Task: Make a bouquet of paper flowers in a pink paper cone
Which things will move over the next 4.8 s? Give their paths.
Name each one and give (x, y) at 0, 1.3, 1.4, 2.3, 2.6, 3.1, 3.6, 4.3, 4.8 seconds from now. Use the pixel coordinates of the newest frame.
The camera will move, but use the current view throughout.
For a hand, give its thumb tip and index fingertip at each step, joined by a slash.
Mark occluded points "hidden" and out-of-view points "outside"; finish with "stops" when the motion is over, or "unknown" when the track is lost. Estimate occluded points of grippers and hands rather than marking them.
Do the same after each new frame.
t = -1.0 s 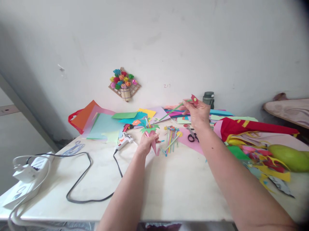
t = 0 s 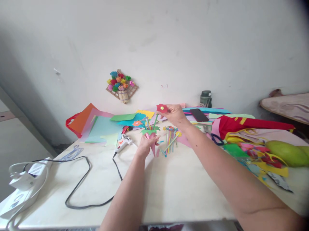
pink paper cone bouquet with green leaves: (151, 135) (149, 135) (149, 136) (147, 135) (147, 135) (144, 134) (143, 135) (141, 135) (140, 133)
red paper flower with green stem: (162, 108) (153, 120) (154, 119) (152, 126) (154, 126) (151, 125) (152, 129) (148, 127) (147, 122)
left hand: (160, 137)/(156, 138) (160, 135)/(157, 135) (160, 135)/(157, 135) (160, 136)/(157, 131) (159, 136)/(156, 132) (155, 132)/(150, 128) (154, 132)/(150, 130) (151, 131)/(147, 127) (149, 132)/(146, 131)
right hand: (156, 111)/(157, 114) (151, 125)/(146, 116) (150, 125)/(146, 116) (150, 128)/(146, 124) (151, 132)/(151, 129) (165, 120)/(164, 124) (161, 124)/(156, 134) (157, 121)/(156, 133) (152, 117)/(150, 124)

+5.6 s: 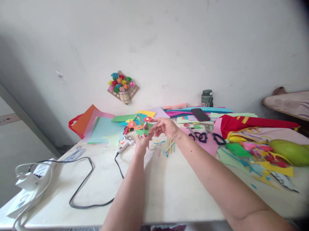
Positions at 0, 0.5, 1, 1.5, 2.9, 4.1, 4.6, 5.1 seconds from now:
red paper flower with green stem: (147, 119) (153, 121) (153, 123) (153, 125) hidden (154, 121) (150, 119) (147, 117)
left hand: (153, 133)/(151, 133) (156, 136)/(153, 140) stops
right hand: (157, 124)/(149, 123) (155, 126)/(152, 112) (152, 124)/(149, 122) (152, 125)/(149, 124) (151, 125)/(150, 126) (154, 123)/(153, 123) (153, 126)/(153, 122) (165, 123)/(162, 121)

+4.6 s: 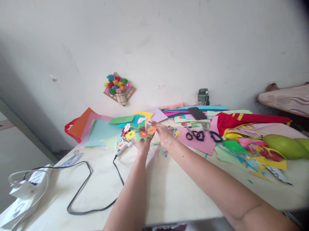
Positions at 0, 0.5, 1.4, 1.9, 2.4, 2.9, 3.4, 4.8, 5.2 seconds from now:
red paper flower with green stem: (147, 120) (144, 118) (155, 123) (150, 122) (152, 121) (151, 121) (151, 119) (149, 118) (148, 118)
yellow paper flower with green center: (178, 133) (176, 132) (175, 131) (174, 129) (164, 114) (172, 107) (162, 118) (160, 120) (158, 122)
right hand: (150, 126)/(150, 123) (162, 123)/(159, 121) (173, 138)/(175, 141) (174, 131)/(175, 132) (159, 124)/(160, 125) (167, 117)/(166, 121) (155, 125)/(156, 127) (155, 123)/(156, 125) (157, 123)/(157, 126)

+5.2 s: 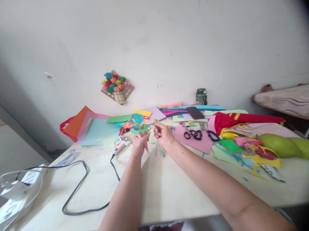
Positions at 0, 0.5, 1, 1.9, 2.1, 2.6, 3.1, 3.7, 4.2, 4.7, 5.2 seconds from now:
red paper flower with green stem: (146, 117) (145, 117) (142, 117) hidden hidden hidden hidden hidden (140, 115) (148, 118) (139, 119)
yellow paper flower with green center: (156, 121) (157, 121) (155, 120) (155, 121) (153, 122) (152, 122) (153, 120) (150, 119) (152, 123) (162, 110) (173, 98)
left hand: (150, 133)/(146, 138) (149, 133)/(145, 137) (147, 132)/(145, 136) (145, 132)/(145, 134) (145, 132)/(145, 133) (148, 132)/(147, 134) (151, 132)/(150, 135) (144, 131)/(144, 133) (146, 132)/(145, 135) (147, 133)/(143, 132) (150, 131)/(146, 133)
right hand: (155, 122)/(155, 125) (155, 122)/(158, 125) (150, 124)/(153, 126) (156, 127)/(154, 112) (154, 125)/(148, 118) (154, 122)/(150, 121) (155, 121)/(151, 118) (156, 127)/(156, 117) (147, 131)/(148, 133) (155, 117)/(158, 122) (163, 102)/(164, 109)

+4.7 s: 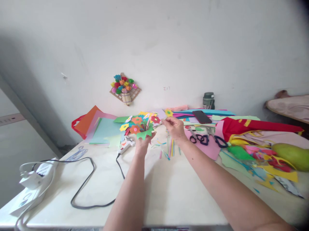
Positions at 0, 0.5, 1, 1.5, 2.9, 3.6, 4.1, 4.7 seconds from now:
red paper flower with green stem: (155, 119) (146, 120) (149, 120) (154, 120) (144, 121) (148, 124) stops
yellow paper flower with green center: (169, 113) (181, 101) (174, 106) (162, 115) (154, 124) (152, 132) (151, 130) (152, 133)
light blue paper flower: hidden hidden hidden hidden hidden (169, 131) (166, 123) (164, 113)
left hand: (153, 134)/(149, 133) (156, 133)/(152, 134) (159, 134)/(154, 134) (161, 134)/(156, 133) (152, 133)/(149, 132) (155, 136)/(154, 133) (156, 136)/(153, 133) (157, 138)/(155, 135)
right hand: (162, 120)/(165, 125) (172, 105)/(172, 112) (166, 110)/(166, 116) (157, 121)/(158, 126) (162, 129)/(156, 125) (171, 137)/(170, 138) (168, 133)/(168, 135) (161, 124)/(162, 127)

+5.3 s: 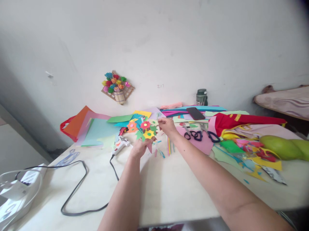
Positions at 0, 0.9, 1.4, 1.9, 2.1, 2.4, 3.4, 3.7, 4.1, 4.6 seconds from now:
red paper flower with green stem: (145, 125) (146, 126) (146, 127) (144, 126) (144, 126) (145, 126) (146, 124) (148, 122) (148, 123) (154, 124)
light blue paper flower: (160, 115) (160, 114) (163, 115) (163, 116) (163, 117) (162, 118) (160, 120) (163, 122) (164, 122) (164, 118)
right hand: (156, 122)/(156, 124) (157, 119)/(157, 120) (161, 117)/(159, 115) (162, 117)/(159, 114) (166, 119)/(160, 116) (162, 120)/(159, 116) (154, 123)/(158, 127) (153, 126)/(156, 127) (156, 129)/(158, 130) (156, 125)/(160, 125)

